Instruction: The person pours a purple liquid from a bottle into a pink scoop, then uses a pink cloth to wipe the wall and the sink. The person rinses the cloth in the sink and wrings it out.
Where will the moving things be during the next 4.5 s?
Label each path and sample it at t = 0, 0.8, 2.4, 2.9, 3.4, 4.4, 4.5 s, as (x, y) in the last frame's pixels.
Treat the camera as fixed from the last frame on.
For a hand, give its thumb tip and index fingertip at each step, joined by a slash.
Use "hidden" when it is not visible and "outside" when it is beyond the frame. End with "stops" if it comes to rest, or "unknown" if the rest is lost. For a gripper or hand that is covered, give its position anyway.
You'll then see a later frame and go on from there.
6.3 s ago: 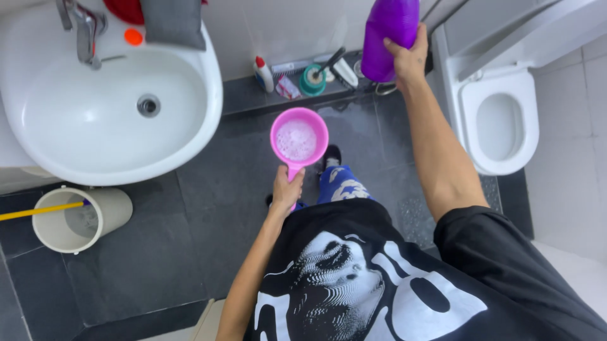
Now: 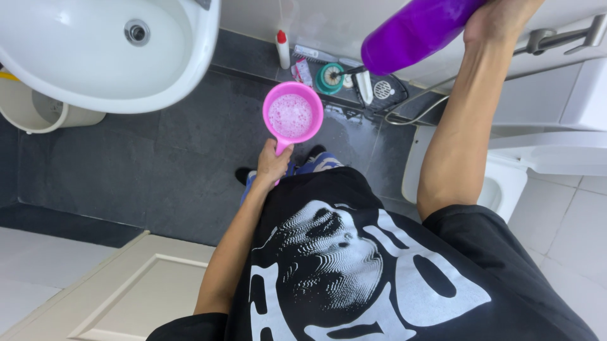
pink plastic scoop: (292, 115) (276, 110) (246, 126) (254, 115) (265, 126) (299, 133) (296, 132)
purple plastic bottle: hidden hidden (394, 126) hidden hidden (333, 200) (342, 200)
left hand: (291, 145)/(282, 149) (279, 142)/(272, 145) (248, 158)/(243, 154) (253, 157)/(246, 155) (262, 162)/(254, 158) (287, 163)/(278, 160) (288, 162)/(280, 158)

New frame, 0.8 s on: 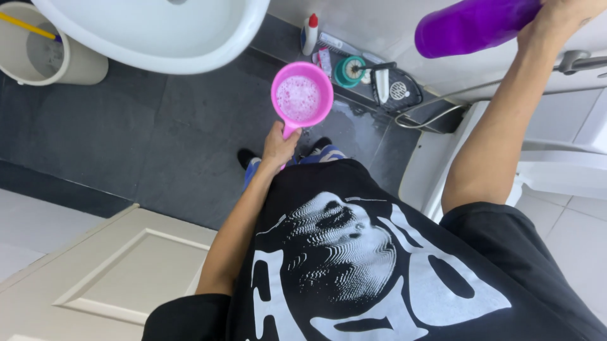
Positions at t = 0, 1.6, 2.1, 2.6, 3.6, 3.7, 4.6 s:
pink plastic scoop: (302, 98) (270, 110) (281, 99) (291, 113) (322, 125) (319, 123) (336, 115)
purple plastic bottle: hidden (413, 131) hidden hidden (359, 195) (371, 196) (593, 116)
left hand: (300, 130)/(291, 133) (268, 143)/(262, 138) (274, 143)/(266, 139) (282, 148)/(274, 143) (305, 153)/(296, 148) (306, 152)/(297, 147) (321, 146)/(314, 141)

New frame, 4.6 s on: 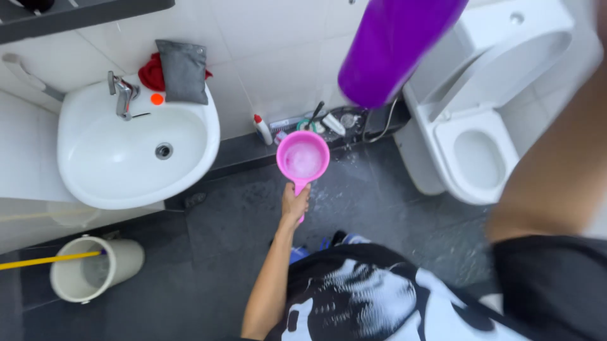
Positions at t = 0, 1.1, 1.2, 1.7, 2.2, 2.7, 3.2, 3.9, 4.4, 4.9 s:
pink plastic scoop: (303, 159) (275, 187) (285, 187) (304, 200) (311, 202) (307, 200) (304, 198) (283, 187) stops
purple plastic bottle: (396, 43) (312, 209) (327, 216) (345, 220) (352, 213) (358, 222) (339, 244) (315, 226) (320, 216) (321, 195)
left hand: (307, 185)/(302, 187) (283, 216)/(273, 213) (289, 216)/(280, 215) (305, 228)/(294, 224) (313, 231)/(302, 225) (310, 227)/(300, 225) (308, 228)/(299, 225) (296, 211)/(289, 214) (299, 209)/(290, 209) (294, 213)/(284, 214)
right hand: (440, 24)/(453, 5) (329, 236)/(324, 190) (341, 241)/(337, 195) (359, 244)/(354, 201) (368, 220)/(375, 211) (369, 232)/(377, 214) (342, 240)/(338, 229) (305, 230)/(323, 217) (313, 220)/(326, 201) (323, 202)/(328, 184)

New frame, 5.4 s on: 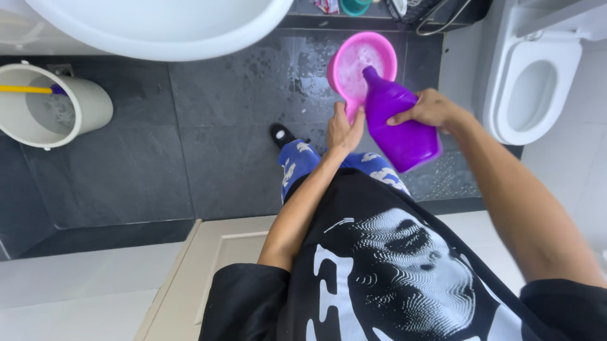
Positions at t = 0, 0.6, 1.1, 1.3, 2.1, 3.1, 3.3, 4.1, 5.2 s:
pink plastic scoop: (360, 69) (367, 81) (376, 70) (378, 65) (330, 56) (287, 62) (291, 62) (303, 67) (430, 149)
purple plastic bottle: (399, 121) (387, 131) (397, 121) (399, 117) (397, 72) outside stops
left hand: (361, 110)/(347, 109) (379, 124)/(360, 111) (385, 120)/(368, 106) (385, 116)/(370, 102) (337, 95)/(323, 94) (305, 87)/(294, 89) (308, 87)/(297, 88) (317, 97)/(305, 98) (398, 179)/(396, 167)
right hand: (392, 125)/(400, 115) (379, 134)/(375, 135) (387, 130)/(385, 129) (387, 127)/(386, 124) (384, 96)/(390, 80) (286, 7)/outside (286, 5)/outside (327, 62)/(331, 61) (458, 200)/(456, 193)

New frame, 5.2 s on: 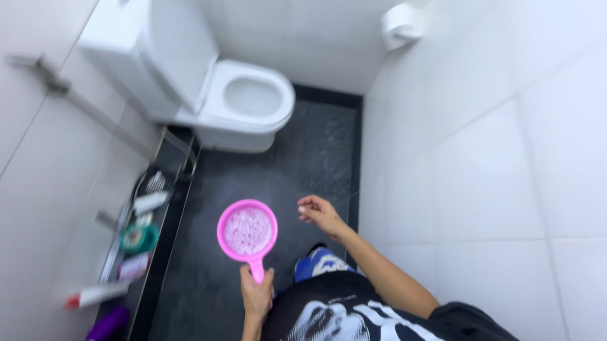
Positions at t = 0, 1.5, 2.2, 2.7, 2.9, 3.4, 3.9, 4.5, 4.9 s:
pink plastic scoop: (248, 233) (353, 105) (342, 106) (342, 103) (345, 108) (344, 106) (344, 92) (337, 93) (318, 101)
pink cloth: hidden outside (413, 31) (348, 95) (337, 106) (333, 113) (339, 91) (328, 99) (315, 102)
left hand: (271, 269)/(260, 268) (333, 137)/(329, 128) (325, 133)/(320, 128) (324, 132)/(320, 125) (324, 134)/(320, 127) (322, 133)/(319, 126) (322, 121)/(319, 114) (326, 125)/(320, 118) (330, 141)/(316, 137)
right hand: (300, 211)/(298, 206) outside (450, 12)/(431, 22) (348, 88)/(352, 92) (327, 116)/(337, 107) (334, 119)/(337, 119) (331, 104)/(337, 88) (331, 106)/(336, 103) (330, 108)/(312, 90)

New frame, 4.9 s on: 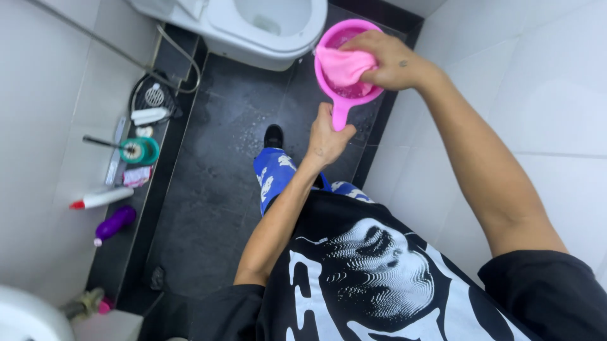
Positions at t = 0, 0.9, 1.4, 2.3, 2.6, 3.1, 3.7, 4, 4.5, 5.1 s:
pink plastic scoop: (350, 64) (152, 248) outside outside outside outside outside outside outside outside
pink cloth: (345, 67) (139, 258) (92, 318) outside outside outside outside outside outside outside
left hand: (351, 126)/(336, 113) (197, 281)/(181, 276) outside outside outside outside outside outside outside outside
right hand: (363, 80)/(346, 47) (137, 265)/(126, 252) (99, 320)/(83, 309) outside outside outside outside/(64, 340) outside outside outside

